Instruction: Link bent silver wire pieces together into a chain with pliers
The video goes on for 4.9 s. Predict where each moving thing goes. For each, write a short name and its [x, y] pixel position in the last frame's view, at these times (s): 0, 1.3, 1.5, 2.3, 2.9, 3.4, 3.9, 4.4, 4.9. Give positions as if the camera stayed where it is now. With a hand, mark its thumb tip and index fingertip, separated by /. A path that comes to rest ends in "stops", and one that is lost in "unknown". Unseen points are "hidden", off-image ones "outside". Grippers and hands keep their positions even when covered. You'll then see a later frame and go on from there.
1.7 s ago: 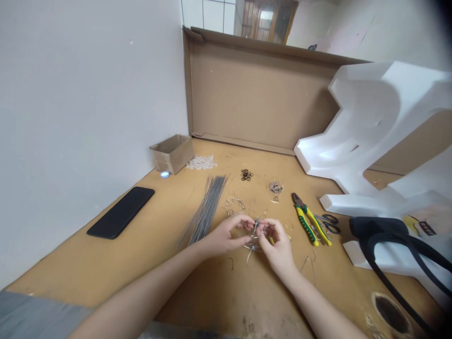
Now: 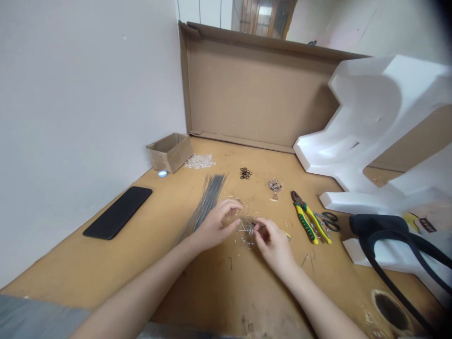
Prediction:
linked silver wire chain: [246, 231] [249, 238] [248, 238] [244, 240] [244, 237] [245, 236] [247, 233] [252, 235] [248, 234]
left hand: [239, 220]/[244, 210] [240, 241]/[254, 233] [239, 235]/[247, 237] [241, 232]/[247, 231] [230, 230]/[237, 228] [235, 214]/[241, 214] [228, 228]/[249, 210] [247, 239]/[248, 213] [244, 225]/[243, 224]
right hand: [259, 232]/[254, 222] [261, 228]/[253, 218] [261, 230]/[252, 224] [257, 232]/[249, 224] [258, 231]/[251, 221] [260, 230]/[254, 218] [262, 227]/[258, 218] [262, 227]/[264, 223] [252, 238]/[260, 211]

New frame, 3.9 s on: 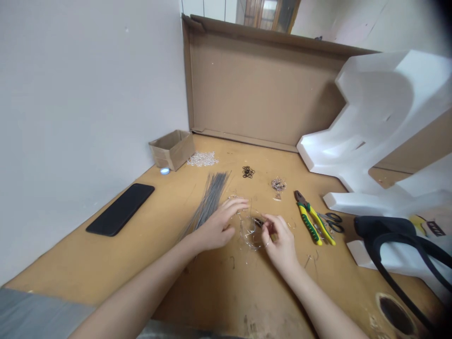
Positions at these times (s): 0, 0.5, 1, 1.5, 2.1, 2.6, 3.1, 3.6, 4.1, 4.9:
linked silver wire chain: [250, 233] [255, 235] [251, 234] [259, 241] [263, 243] [265, 246] [266, 245] [265, 248] [262, 248] [260, 240]
left hand: [231, 228]/[252, 209] [250, 239]/[251, 213] [247, 225]/[245, 224] [256, 240]/[255, 233] [250, 247]/[267, 233] [249, 242]/[265, 236] [251, 243]/[254, 234] [249, 236]/[257, 236] [247, 238]/[251, 238] [250, 226]/[252, 224]
right hand: [265, 227]/[261, 217] [265, 227]/[267, 223] [256, 238]/[263, 210] [261, 224]/[253, 225] [261, 226]/[258, 230] [257, 233]/[255, 238] [260, 228]/[261, 236] [261, 225]/[259, 237] [258, 225]/[258, 238] [260, 221]/[256, 233]

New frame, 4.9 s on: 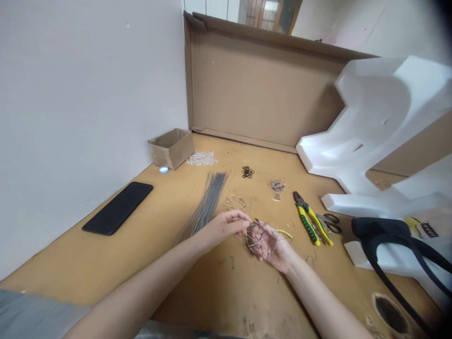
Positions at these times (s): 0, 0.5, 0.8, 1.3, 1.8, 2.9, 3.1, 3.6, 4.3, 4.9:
linked silver wire chain: [260, 240] [260, 244] [258, 245] [259, 245] [259, 244] [255, 233] [255, 232] [254, 232] [253, 232] [248, 219]
left hand: [250, 226]/[251, 224] [251, 237]/[248, 228] [248, 229]/[248, 233] [251, 227]/[247, 231] [251, 227]/[247, 232] [243, 214]/[242, 221] [244, 215]/[242, 223] [243, 216]/[243, 224] [243, 214]/[241, 222] [238, 206]/[237, 213]
right hand: [260, 222]/[256, 234] [256, 225]/[253, 236] [255, 225]/[253, 239] [256, 225]/[252, 239] [255, 224]/[253, 239] [279, 215]/[254, 220] [274, 217]/[254, 218] [276, 216]/[253, 216] [275, 216]/[253, 215] [277, 222]/[261, 208]

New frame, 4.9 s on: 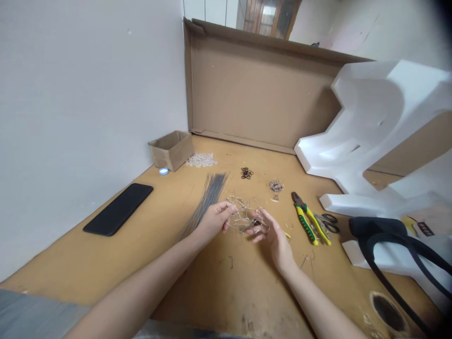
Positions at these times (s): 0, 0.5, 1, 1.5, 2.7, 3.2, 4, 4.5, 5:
linked silver wire chain: [246, 219] [251, 226] [254, 226] [257, 228] [257, 231] [254, 222] [250, 217] [247, 226] [247, 230]
left hand: [237, 206]/[236, 213] [240, 212]/[239, 219] [247, 218]/[246, 214] [249, 221]/[250, 216] [252, 234]/[256, 222] [252, 225]/[248, 230] [243, 216]/[240, 222] [246, 230]/[250, 222] [240, 229]/[251, 219]
right hand: [274, 222]/[260, 209] [246, 240]/[262, 206] [245, 240]/[259, 210] [246, 241]/[263, 207] [263, 219]/[245, 244] [264, 218]/[247, 240] [264, 227]/[261, 226] [259, 227]/[258, 227] [260, 227]/[257, 226]

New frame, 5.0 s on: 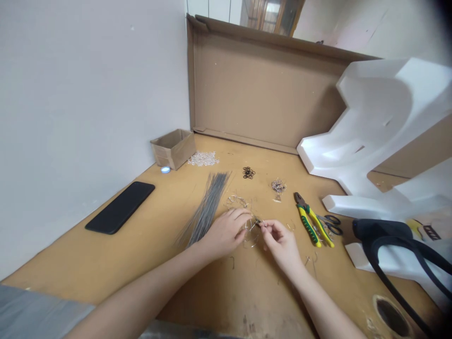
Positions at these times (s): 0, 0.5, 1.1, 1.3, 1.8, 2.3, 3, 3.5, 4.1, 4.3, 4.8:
linked silver wire chain: [249, 231] [249, 234] [251, 232] [252, 231] [251, 231] [251, 234] [251, 239] [250, 242] [250, 230] [251, 225] [251, 229]
left hand: [243, 229]/[254, 219] [246, 232]/[255, 222] [244, 231]/[254, 219] [246, 232]/[256, 223] [250, 232]/[253, 224] [249, 231]/[250, 233] [252, 237]/[252, 235] [248, 235]/[251, 238] [242, 221]/[243, 220] [241, 218]/[242, 219] [241, 223]/[249, 211]
right hand: [262, 228]/[260, 227] [262, 227]/[260, 227] [263, 228]/[261, 227] [265, 226]/[263, 225] [261, 231]/[259, 228] [259, 234]/[257, 234] [257, 237]/[255, 236] [256, 239]/[255, 240] [264, 227]/[261, 219] [265, 225]/[261, 219] [263, 226]/[261, 223]

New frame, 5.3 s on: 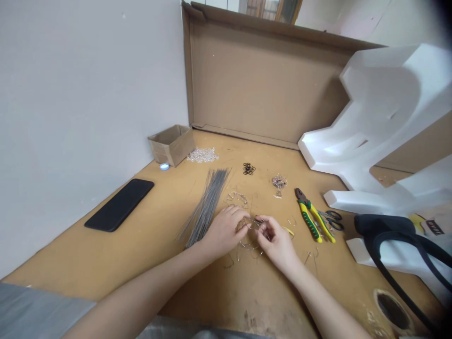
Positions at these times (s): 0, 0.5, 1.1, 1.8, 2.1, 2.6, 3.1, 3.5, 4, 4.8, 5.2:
linked silver wire chain: [251, 234] [248, 240] [248, 237] [244, 234] [254, 229] [258, 233] [253, 236] [252, 222] [253, 221] [260, 222] [257, 218]
left hand: [248, 224]/[251, 222] [248, 217]/[248, 218] [246, 212]/[246, 214] [244, 211]/[243, 213] [244, 208]/[246, 207] [247, 220]/[251, 206] [247, 218]/[251, 218] [243, 208]/[241, 211] [245, 210]/[241, 204] [250, 221]/[250, 216] [246, 221]/[250, 211]
right hand: [258, 232]/[255, 221] [259, 227]/[255, 219] [260, 226]/[256, 220] [243, 248]/[242, 223] [262, 229]/[254, 219] [268, 220]/[259, 217] [268, 218]/[255, 218] [268, 219]/[267, 203] [266, 218]/[269, 202] [271, 214]/[271, 204] [269, 216]/[271, 202]

